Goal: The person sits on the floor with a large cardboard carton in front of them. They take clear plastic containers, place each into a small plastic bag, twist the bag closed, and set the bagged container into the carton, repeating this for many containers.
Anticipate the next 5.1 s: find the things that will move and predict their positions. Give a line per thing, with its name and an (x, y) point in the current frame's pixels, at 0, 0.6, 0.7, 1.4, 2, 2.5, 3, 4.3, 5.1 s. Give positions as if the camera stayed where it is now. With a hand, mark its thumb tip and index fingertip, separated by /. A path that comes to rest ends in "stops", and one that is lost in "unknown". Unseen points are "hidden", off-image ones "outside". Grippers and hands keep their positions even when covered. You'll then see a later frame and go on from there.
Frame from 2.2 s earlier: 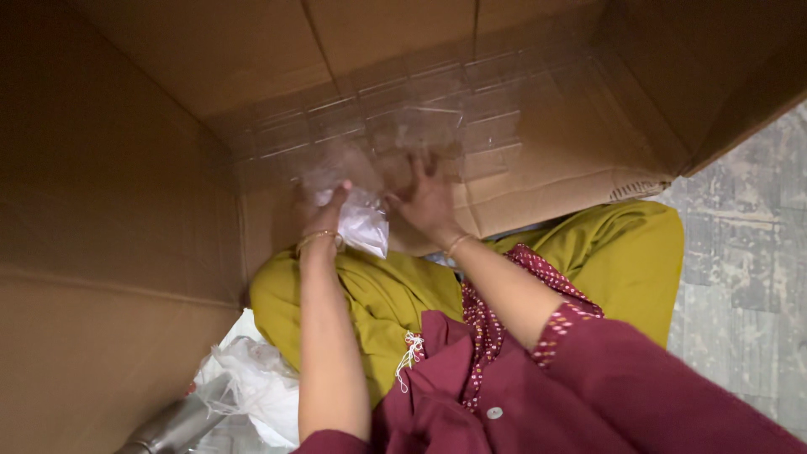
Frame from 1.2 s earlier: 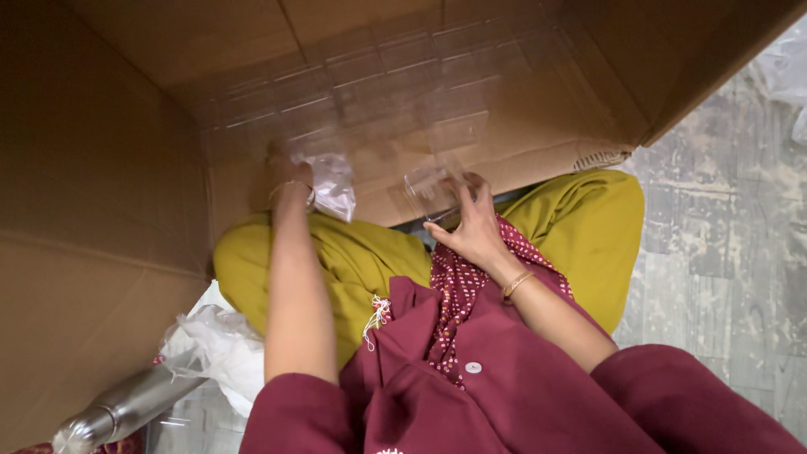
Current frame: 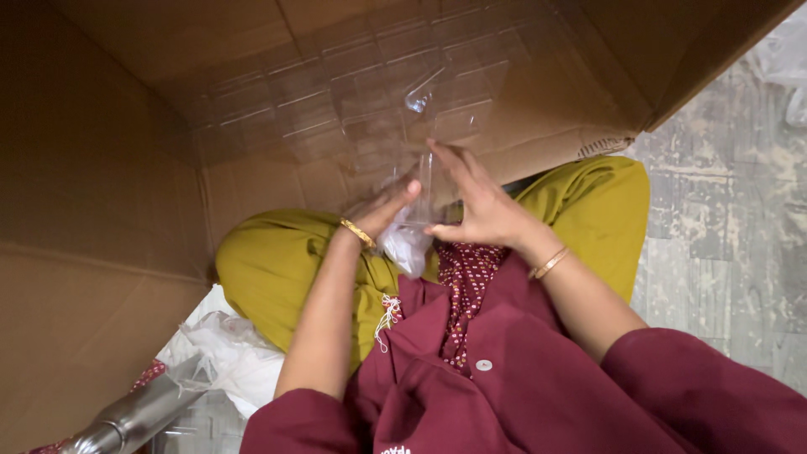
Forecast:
bunch of clear plastic bags: (403, 246) (381, 187) (382, 185) (384, 195) (390, 164) (410, 255) (416, 247) (412, 245) (299, 291)
clear plastic container: (403, 192) (375, 123) stops
clear plastic container: hidden hidden hidden (374, 93) (463, 58) (431, 211) (411, 189) (411, 188) (203, 263)
clear plastic lid: hidden hidden hidden hidden hidden (451, 203) (435, 186) (441, 190) (495, 166)
left hand: (413, 190)/(409, 171) (362, 150)/(336, 109) (361, 149)/(337, 108) (373, 163)/(348, 132) (374, 137)/(350, 96) (396, 172)/(438, 169) (362, 155)/(422, 164) (367, 152)/(421, 163) (69, 247)/(238, 193)
right hand: (432, 235)/(434, 143) (495, 115)/(543, 81) (497, 105)/(539, 75) (408, 105)/(379, 68) (485, 60)/outside (464, 199)/(449, 166) (437, 171)/(441, 138) (443, 239)/(436, 142) (481, 218)/(495, 121)

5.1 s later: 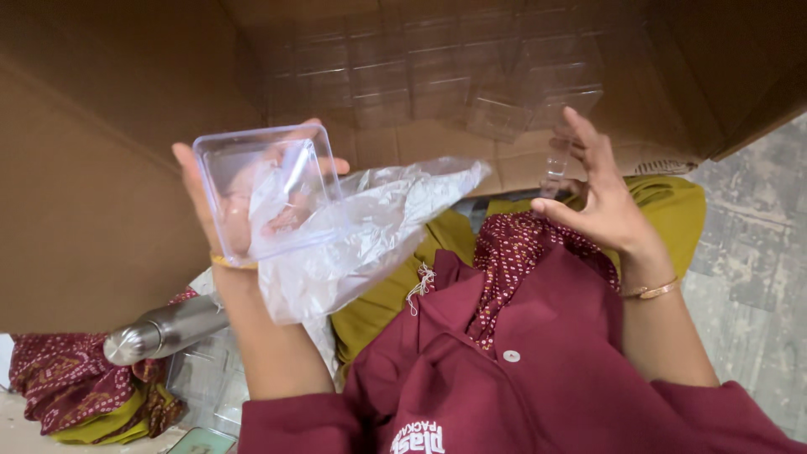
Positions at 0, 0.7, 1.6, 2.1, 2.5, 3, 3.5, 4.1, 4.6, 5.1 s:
bunch of clear plastic bags: (347, 240) (371, 264) (411, 218) (486, 263) (484, 263) (490, 270) (491, 277) (494, 229) (522, 230) (522, 229)
clear plastic container: (267, 192) (303, 219) (336, 176) (512, 199) (505, 201) (523, 205) (523, 207) (510, 132) stops
clear plastic lid: (559, 158) (595, 169) (598, 177) (577, 191) (591, 203) (557, 207) (549, 210) hidden hidden hidden
left hand: (160, 147)/(311, 134) (204, 166)/(344, 157) (248, 135)/(377, 134) (488, 143)/(522, 172) (490, 147)/(509, 173) (502, 144)/(534, 184) (511, 152)/(536, 189) (462, 155)/(484, 165) (520, 174)/(527, 163) (523, 182)/(525, 172)
right hand: (533, 207)/(569, 112) (565, 214)/(616, 118) (565, 220)/(619, 123) (541, 246)/(618, 122) (545, 263)/(648, 138) (531, 270)/(591, 148) (526, 270)/(574, 159) (505, 148)/(563, 107) (559, 184)/(550, 177) (550, 192)/(538, 185)

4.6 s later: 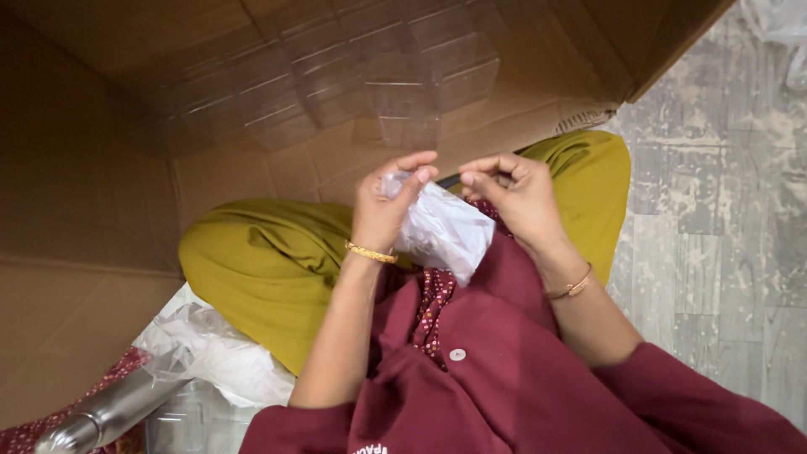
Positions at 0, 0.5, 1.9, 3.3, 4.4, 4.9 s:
bunch of clear plastic bags: (441, 227) (444, 224) (413, 237) (476, 226) (427, 221) (415, 203)
clear plastic container: (410, 129) (410, 129) (425, 131) (708, 50) hidden hidden
small clear plastic bag: hidden hidden (426, 176) (708, 47) hidden hidden
small clear plastic bag: hidden hidden hidden hidden (484, 187) (516, 98)
left hand: (425, 172)/(431, 157) (433, 177)/(436, 165) (390, 139)/(394, 121) (473, 144)/(483, 147) (417, 127)/(420, 142) (437, 114)/(432, 104)
right hand: (469, 171)/(462, 164) (460, 182)/(450, 176) (467, 127)/(460, 104) (736, 92)/(736, 84) (539, 131)/(530, 145) (519, 82)/(512, 67)

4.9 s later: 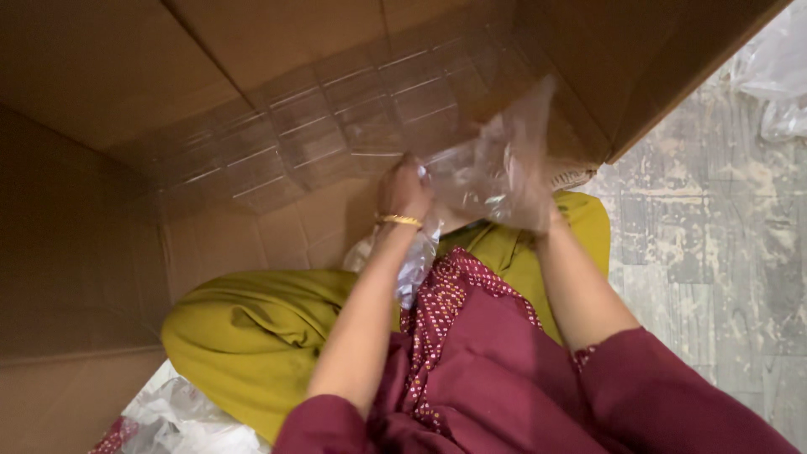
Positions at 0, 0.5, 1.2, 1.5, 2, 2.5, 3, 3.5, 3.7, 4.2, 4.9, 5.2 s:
bunch of clear plastic bags: (403, 262) (400, 281) (409, 257) (401, 242) (419, 249) (420, 262) (395, 291) (364, 241) (377, 261) (403, 287) (406, 268) (402, 265)
clear plastic container: (448, 149) (431, 231) (598, 198) (658, 194) hidden hidden hidden hidden hidden hidden hidden hidden
clear plastic container: (376, 158) (376, 158) (376, 158) (376, 158) (376, 158) (376, 158) (376, 158) (386, 165) (400, 183) (432, 231) (678, 180) (758, 71)
small clear plastic bag: (498, 164) (434, 234) (598, 197) (658, 193) (681, 126) (681, 126) (681, 126) (681, 126) (681, 126) (681, 126) hidden hidden
small clear plastic bag: hidden hidden hidden hidden hidden hidden (398, 259) (391, 182) (399, 214) (429, 238) (682, 190) (758, 75)
left hand: (423, 174)/(418, 165) (394, 233)/(390, 219) (414, 171)/(413, 158) (373, 161)/(381, 153) (407, 185)/(415, 174) (404, 196)/(413, 197) (359, 189)/(364, 206) (352, 146)/(354, 145) (366, 169)/(366, 154) (395, 210)/(392, 210) (382, 197)/(386, 181) (361, 198)/(368, 183)
right hand: (500, 150)/(493, 134) (460, 206)/(455, 194) (649, 199)/(636, 175) (721, 207)/(703, 193) (464, 198)/(467, 171) (431, 200)/(419, 196) (434, 186)/(427, 203) (427, 149)/(413, 123) (439, 171)/(428, 143) (452, 207)/(450, 200) (744, 193)/(729, 186) (802, 82)/(785, 75)

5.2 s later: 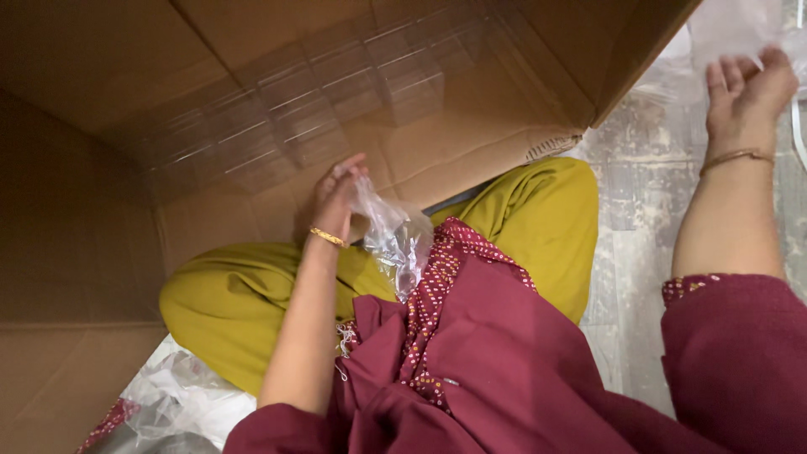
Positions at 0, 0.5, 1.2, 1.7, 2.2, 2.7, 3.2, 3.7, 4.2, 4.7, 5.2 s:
bunch of clear plastic bags: (396, 237) (377, 232) (365, 235) (382, 196) (399, 198) (393, 188) (473, 223) (639, 134) hidden hidden hidden
clear plastic container: (319, 141) (319, 141) (319, 141) (331, 144) (342, 147) (392, 195) (471, 217) (639, 128) hidden hidden hidden
small clear plastic bag: (738, 28) (711, 37) hidden hidden hidden hidden hidden hidden hidden hidden hidden
left hand: (353, 171)/(360, 157) (336, 165)/(345, 154) (331, 156)/(342, 171) (314, 157)/(310, 164) (327, 151)/(326, 141) (362, 179)/(361, 179) (388, 162)/(380, 145) (389, 213)/(362, 171) (383, 215)/(361, 175) (270, 176)/(229, 139) (308, 162)/(278, 114)
right hand: (781, 36)/(765, 32) (402, 176)/(404, 156) (359, 173)/(354, 170) (381, 115)/(378, 113) (387, 128)/(378, 116) (413, 170)/(416, 161) (484, 164)/(476, 172) (681, 141)/(666, 145) outside (438, 115)/(456, 66) (394, 132)/(397, 90)

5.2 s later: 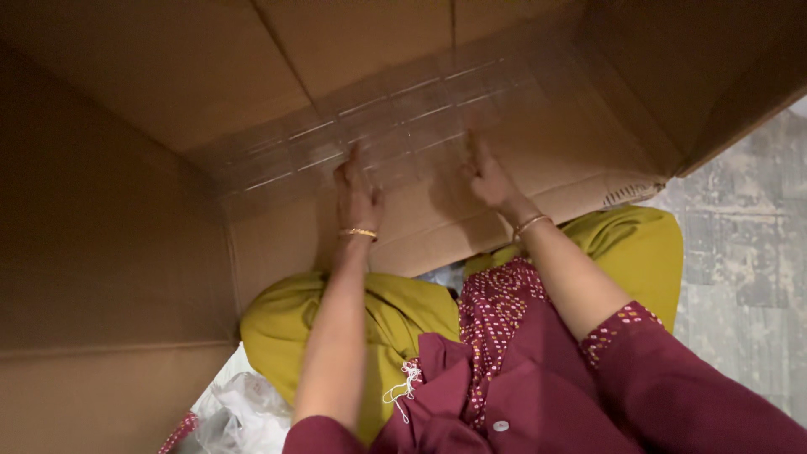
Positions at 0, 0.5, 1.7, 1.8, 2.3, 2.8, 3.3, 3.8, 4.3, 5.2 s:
clear plastic container: (318, 151) (310, 149) (406, 218) (412, 213) stops
clear plastic container: hidden hidden hidden hidden hidden (556, 48) (585, 58) (505, 177) (453, 169) (453, 169)
left hand: (374, 191)/(352, 145) (304, 181)/(292, 133) (403, 240)/(393, 165) (413, 232)/(404, 162) (414, 232)/(374, 163) (353, 167)/(345, 162) (352, 166)/(351, 162) stops
right hand: (462, 167)/(470, 125) (477, 190)/(479, 164) (484, 194)/(482, 178) (487, 198)/(484, 181) (515, 173)/(512, 150) (570, 32)/(574, 3) (572, 62)/(577, 24) (526, 190)/(510, 145) (557, 73)/(572, 33) (550, 121)/(537, 101)

